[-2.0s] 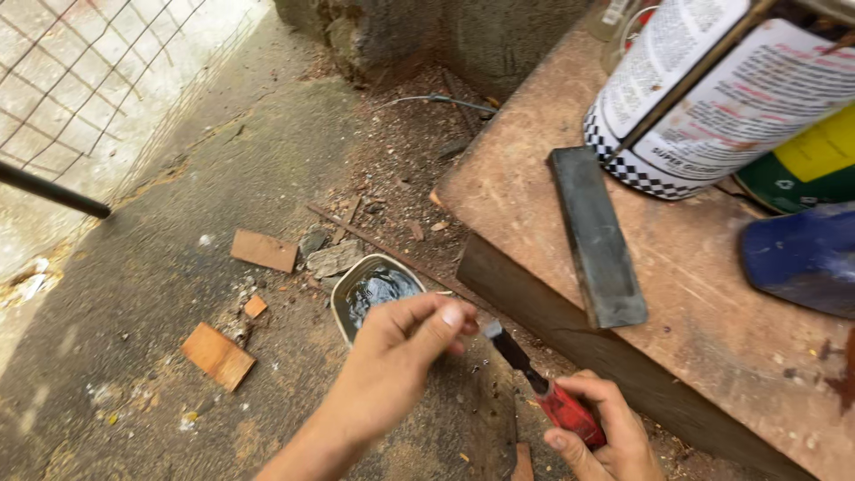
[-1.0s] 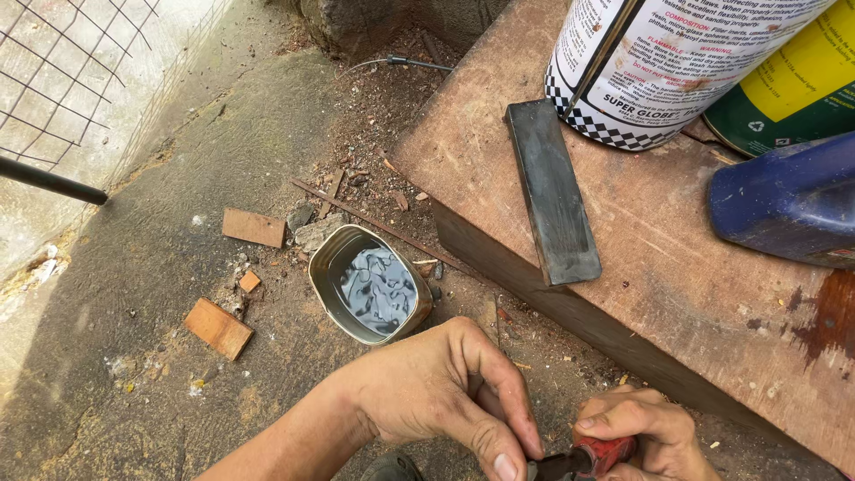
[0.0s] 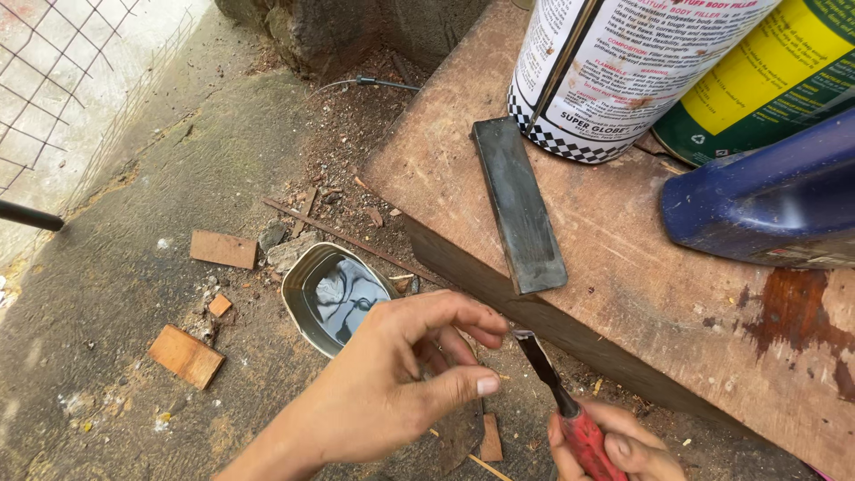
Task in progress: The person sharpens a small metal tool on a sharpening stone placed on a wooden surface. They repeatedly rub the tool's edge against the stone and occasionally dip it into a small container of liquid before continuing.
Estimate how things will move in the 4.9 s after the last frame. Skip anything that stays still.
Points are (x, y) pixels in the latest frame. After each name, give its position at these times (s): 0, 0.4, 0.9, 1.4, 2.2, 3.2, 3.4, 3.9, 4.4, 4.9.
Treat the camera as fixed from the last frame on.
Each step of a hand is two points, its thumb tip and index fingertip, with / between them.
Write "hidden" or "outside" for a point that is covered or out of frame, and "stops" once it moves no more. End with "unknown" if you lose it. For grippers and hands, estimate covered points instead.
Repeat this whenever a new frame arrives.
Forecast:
red-handled chisel: (570, 412) (584, 415) (569, 423) (588, 292) (578, 265) (582, 241) (595, 282) (581, 262) (596, 312) (574, 230)
left hand: (503, 375)/(509, 332) (529, 330)/(544, 354) (525, 335)/(564, 364) (565, 344)/(542, 251) (577, 383)/(553, 236) (544, 284)/(554, 245) (559, 289)/(560, 253) (614, 368)/(565, 232) (566, 347)/(599, 243) (599, 339)/(559, 204)
right hand: (628, 416)/(590, 402) (617, 436)/(560, 427) (615, 431)/(577, 395) (610, 359)/(608, 289) (600, 323)/(594, 260) (570, 230)/(571, 182) (563, 244)/(563, 189) (602, 336)/(598, 275) (599, 331)/(590, 258) (598, 297)/(592, 243)

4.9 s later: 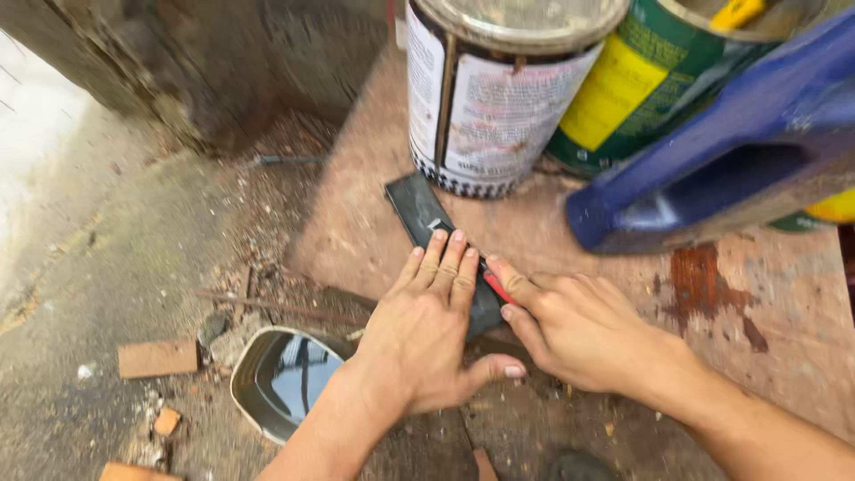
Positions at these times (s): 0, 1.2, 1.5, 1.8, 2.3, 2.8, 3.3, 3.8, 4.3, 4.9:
red-handled chisel: (489, 275) (461, 242) (532, 390) (545, 415) (557, 444) outside outside outside (400, 419) (324, 395)
left hand: (527, 383)/(468, 258) (503, 295)/(446, 194) (408, 343)/(407, 296) (477, 387)/(463, 373) (456, 419)/(457, 442) outside outside outside (297, 353)/(297, 356) (253, 338)/(248, 325)
right hand: (526, 329)/(511, 277) (499, 302)/(479, 244) (589, 385)/(547, 368) (585, 418)/(545, 405) (592, 421)/(556, 424) outside (571, 472)/outside (580, 468)/outside (424, 446)/(404, 399) (351, 421)/(346, 394)

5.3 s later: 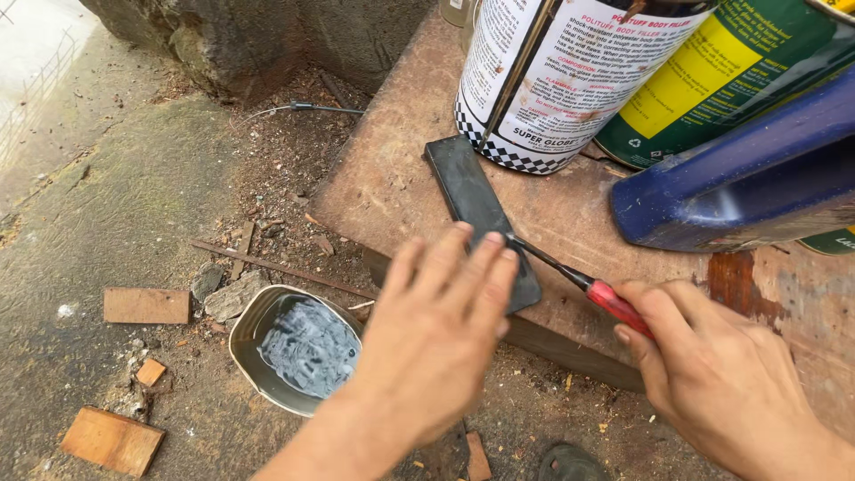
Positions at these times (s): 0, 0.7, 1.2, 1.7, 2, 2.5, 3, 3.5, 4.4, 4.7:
red-handled chisel: (589, 286) (576, 306) (567, 313) (569, 303) (576, 307) (529, 223) (566, 293) (550, 269) (544, 266) (525, 248)
left hand: (507, 316)/(508, 242) (574, 389)/(532, 287) (588, 397)/(530, 265) (593, 411)/(529, 270) (576, 378)/(536, 249) (582, 340)/(507, 205) (561, 383)/(518, 242) (575, 385)/(519, 242) (554, 355)/(518, 226) (521, 341)/(477, 244)
right hand: (633, 344)/(630, 297) (616, 388)/(588, 308) (624, 388)/(585, 314) (613, 370)/(583, 300) (613, 359)/(575, 286) (576, 306)/(556, 239) (608, 349)/(569, 282) (600, 350)/(564, 280) (573, 340)/(555, 271) (565, 317)/(548, 247)

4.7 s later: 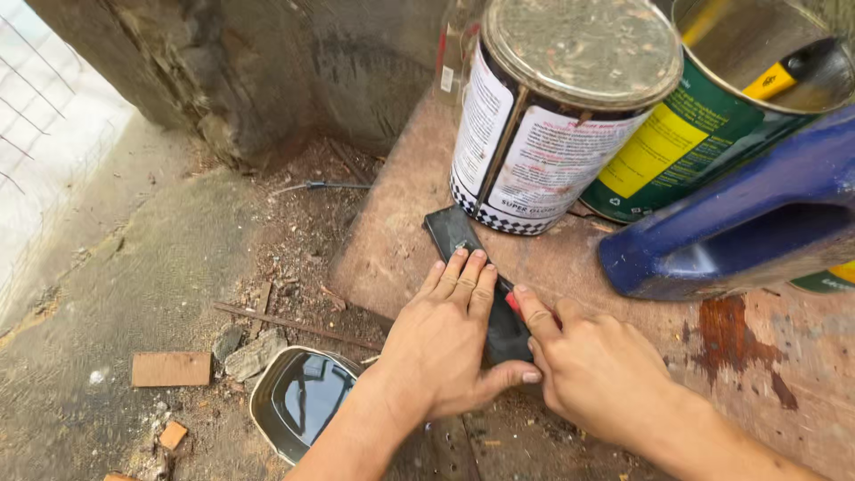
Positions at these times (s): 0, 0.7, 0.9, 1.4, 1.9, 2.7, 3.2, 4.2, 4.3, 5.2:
red-handled chisel: (512, 297) (550, 363) (515, 296) (553, 343) (535, 300) (508, 274) (529, 304) (508, 289) (524, 308) (539, 363)
left hand: (510, 386)/(468, 292) (541, 422)/(505, 305) (562, 403)/(493, 277) (567, 426)/(516, 296) (557, 400)/(500, 275) (548, 387)/(485, 264) (521, 377)/(494, 286) (544, 396)/(488, 277) (541, 392)/(498, 276) (413, 305)/(402, 262)
right hand: (550, 364)/(532, 296) (577, 399)/(548, 329) (559, 377)/(543, 307) (581, 391)/(548, 325) (556, 376)/(530, 298) (538, 340)/(528, 274) (553, 341)/(531, 282) (555, 355)/(538, 296) (564, 365)/(539, 308) (588, 409)/(551, 364)

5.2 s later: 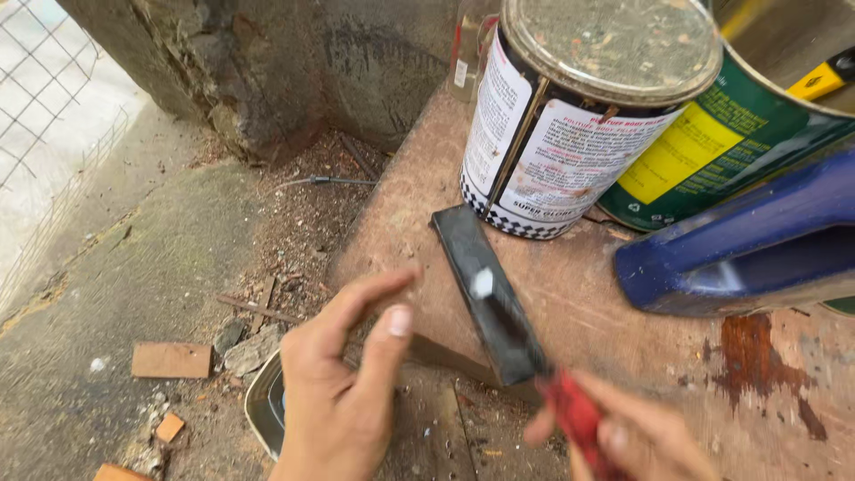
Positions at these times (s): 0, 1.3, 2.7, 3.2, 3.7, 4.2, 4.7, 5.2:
red-handled chisel: (550, 385) outside outside outside outside (593, 480) outside outside
left hand: (418, 323)/(410, 279) (507, 433)/(527, 474) (371, 445)/outside (408, 465)/outside (473, 480)/(494, 450) (478, 467)/(472, 475) (485, 475)/(472, 467) outside
right hand: (601, 435)/(563, 387) outside/(549, 463) outside/(571, 473) outside outside/(602, 476) outside/(618, 471) outside/(614, 477) outside/(603, 466)

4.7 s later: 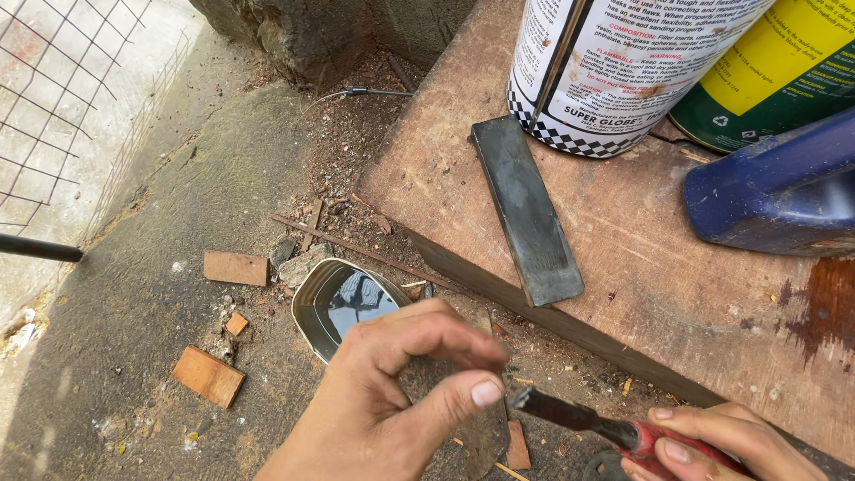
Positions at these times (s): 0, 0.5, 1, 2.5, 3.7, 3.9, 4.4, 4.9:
red-handled chisel: (631, 436) (617, 431) (606, 448) (597, 441) (675, 383) (679, 290) (670, 281) (693, 288)
dark gray sharpening stone: (526, 211) (526, 211) (526, 211) (526, 211) (526, 211) (526, 211) (526, 211) (503, 199)
left hand: (499, 386)/(487, 379) (495, 395)/(483, 408) (491, 380)/(511, 405) (520, 416)/(516, 425) (491, 343)/(491, 354) (512, 317)/(475, 315) (518, 310)/(471, 255) (508, 309)/(443, 232)
right hand: (666, 451)/(653, 424) (654, 453)/(641, 412) (627, 469)/(607, 418) (621, 474)/(612, 422) (684, 412)/(686, 385) (738, 352)/(694, 299) (711, 328)/(671, 273) (734, 341)/(716, 280)

